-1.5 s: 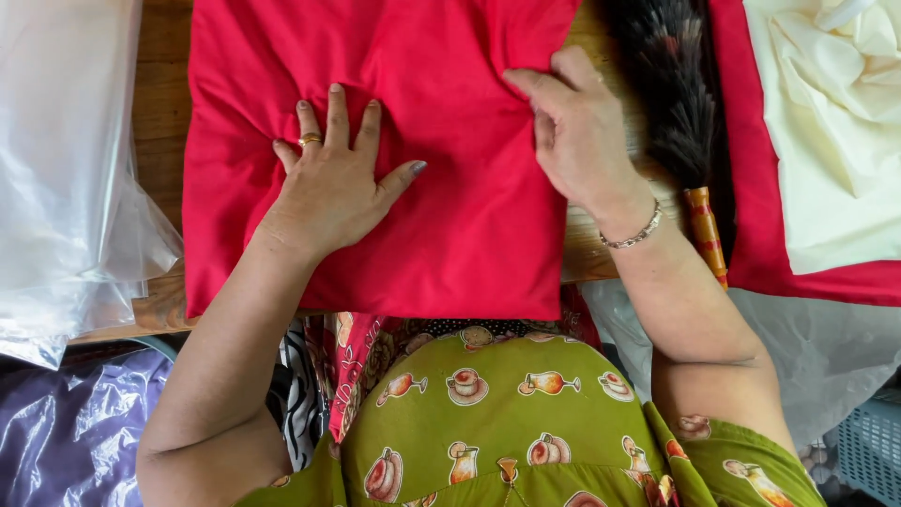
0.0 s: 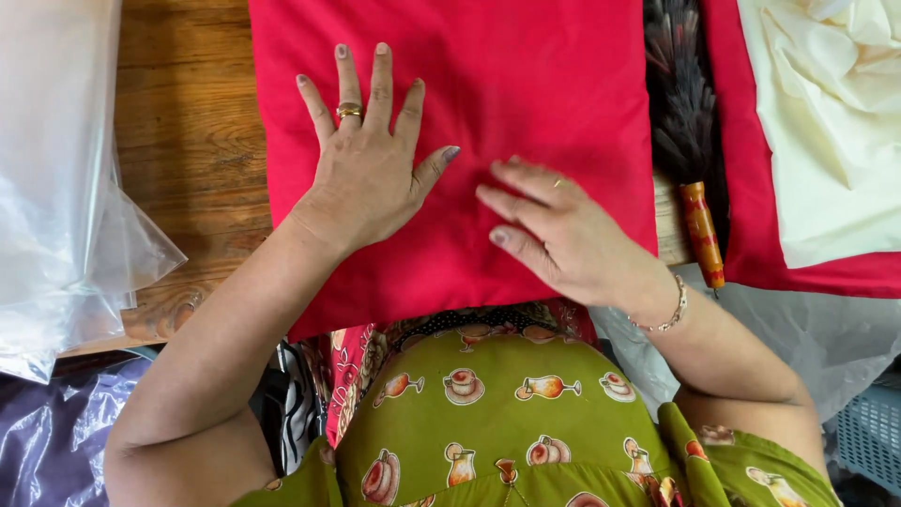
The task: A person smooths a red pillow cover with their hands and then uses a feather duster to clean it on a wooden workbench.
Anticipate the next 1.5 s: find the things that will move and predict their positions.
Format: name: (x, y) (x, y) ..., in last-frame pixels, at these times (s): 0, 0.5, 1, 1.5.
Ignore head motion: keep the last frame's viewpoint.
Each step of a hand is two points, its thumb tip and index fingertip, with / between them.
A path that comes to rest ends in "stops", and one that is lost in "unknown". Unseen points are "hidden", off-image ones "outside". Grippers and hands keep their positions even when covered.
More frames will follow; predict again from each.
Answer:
red pillow cover: (458, 149) (455, 145) (459, 141) (539, 131)
left hand: (456, 151)/(418, 81) (446, 143)/(403, 67) (451, 146)/(411, 66) (511, 150)/(462, 67)
right hand: (496, 238)/(479, 192) (536, 89)/(542, 33) (611, 62)/(605, 27) (535, 164)/(559, 94)

